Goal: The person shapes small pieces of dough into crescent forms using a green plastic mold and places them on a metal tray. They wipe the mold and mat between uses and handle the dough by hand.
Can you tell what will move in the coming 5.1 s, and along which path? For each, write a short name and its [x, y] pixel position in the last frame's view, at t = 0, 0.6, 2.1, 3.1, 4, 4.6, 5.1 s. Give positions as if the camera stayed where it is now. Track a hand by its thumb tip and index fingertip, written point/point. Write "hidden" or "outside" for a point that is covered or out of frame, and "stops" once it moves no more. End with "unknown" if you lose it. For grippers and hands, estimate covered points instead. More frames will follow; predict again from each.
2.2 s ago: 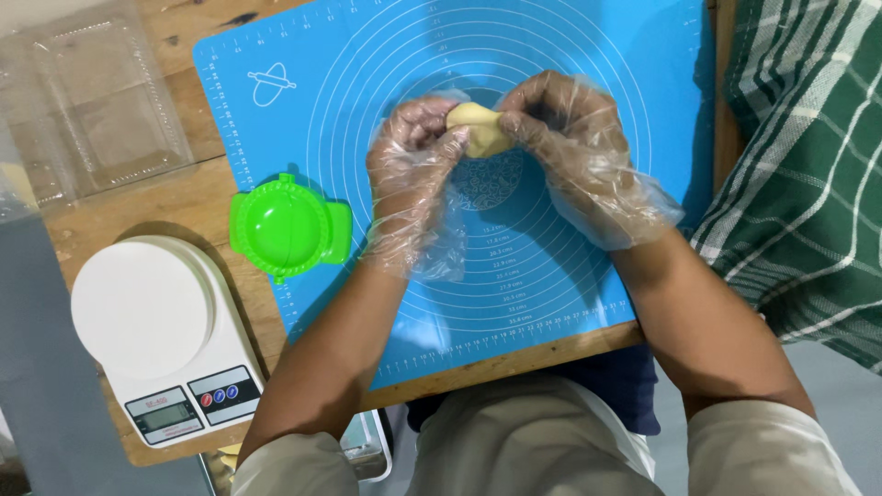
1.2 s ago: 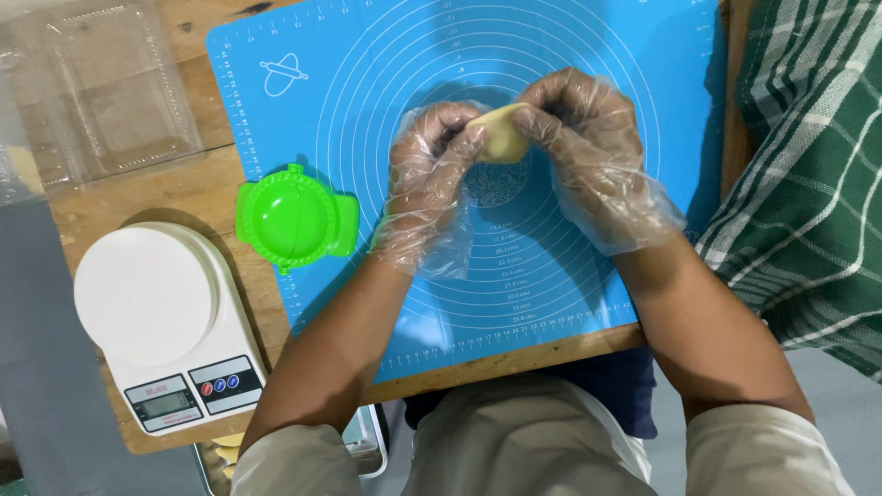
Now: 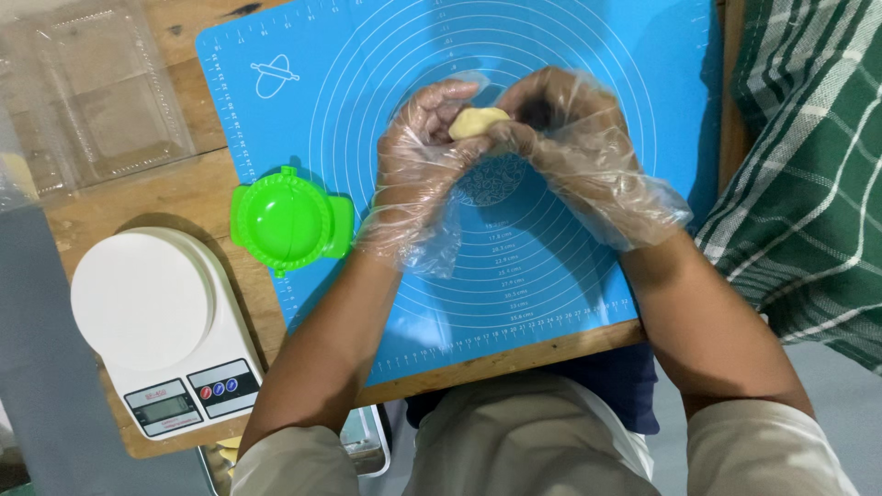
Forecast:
small yellow dough piece: [477, 124] [481, 132] [495, 130] [481, 130] [480, 127] [493, 125] [475, 100]
left hand: [488, 140]/[472, 94] [482, 140]/[469, 95] [497, 139]/[488, 128] [467, 122]/[461, 112] [463, 118]/[471, 108] [489, 132]/[486, 124] [466, 114]/[461, 91]
right hand: [498, 131]/[506, 113] [491, 129]/[488, 117] [510, 115]/[508, 110] [488, 130]/[490, 125] [494, 119]/[499, 107] [481, 141]/[496, 122] [488, 130]/[494, 104]

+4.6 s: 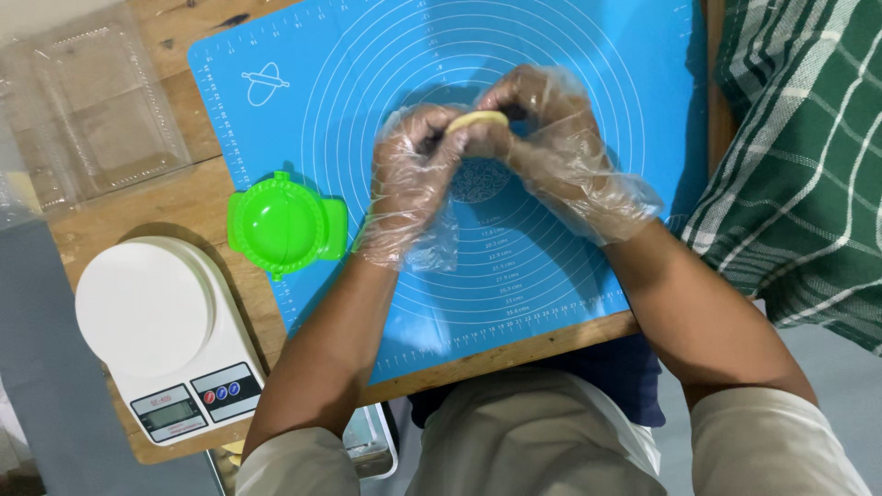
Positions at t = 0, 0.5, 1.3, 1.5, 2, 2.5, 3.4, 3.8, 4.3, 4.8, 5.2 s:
small yellow dough piece: [477, 124] [458, 100] [476, 121] [471, 110] [478, 115] [469, 120] [468, 126] [474, 125] [479, 129] [479, 138] [463, 122]
left hand: [474, 131]/[471, 123] [450, 114]/[445, 92] [477, 138]/[467, 114] [464, 127]/[454, 112] [460, 125]/[447, 111] [443, 120]/[438, 115] [462, 131]/[450, 107] [459, 129]/[451, 118] [465, 137]/[456, 123] [470, 133]/[462, 115] [444, 118]/[441, 102]
right hand: [465, 140]/[479, 120] [472, 128]/[477, 103] [480, 117]/[484, 100] [476, 130]/[484, 87] [485, 121]/[495, 100] [490, 119]/[495, 96] [479, 124]/[484, 104] [479, 120]/[490, 110] [480, 125]/[488, 114] [480, 128]/[482, 119] [485, 115]/[485, 93]

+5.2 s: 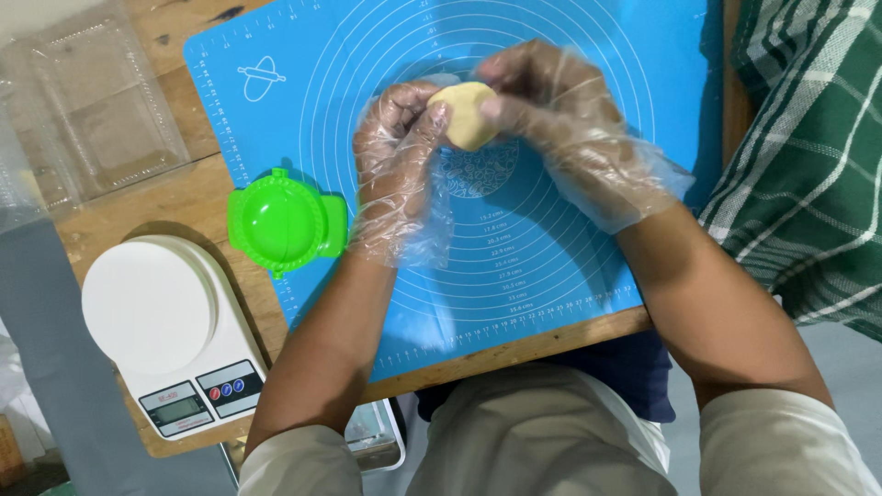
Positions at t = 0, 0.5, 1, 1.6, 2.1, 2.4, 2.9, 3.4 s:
small yellow dough piece: [464, 114] [470, 102] [469, 112] [484, 123] [459, 99] [461, 108] [462, 110] [461, 118]
left hand: [445, 110]/[442, 94] [464, 117]/[451, 88] [475, 125]/[466, 112] [487, 139]/[472, 121] [460, 124]/[454, 101] [467, 126]/[454, 101] [466, 128]/[451, 95] [462, 127]/[447, 91]
right hand: [484, 108]/[486, 84] [477, 120]/[484, 90] [485, 109]/[490, 93] [475, 131]/[480, 107] [479, 111]/[490, 80] [464, 131]/[477, 110] [479, 118]/[483, 81] [472, 131]/[477, 93]

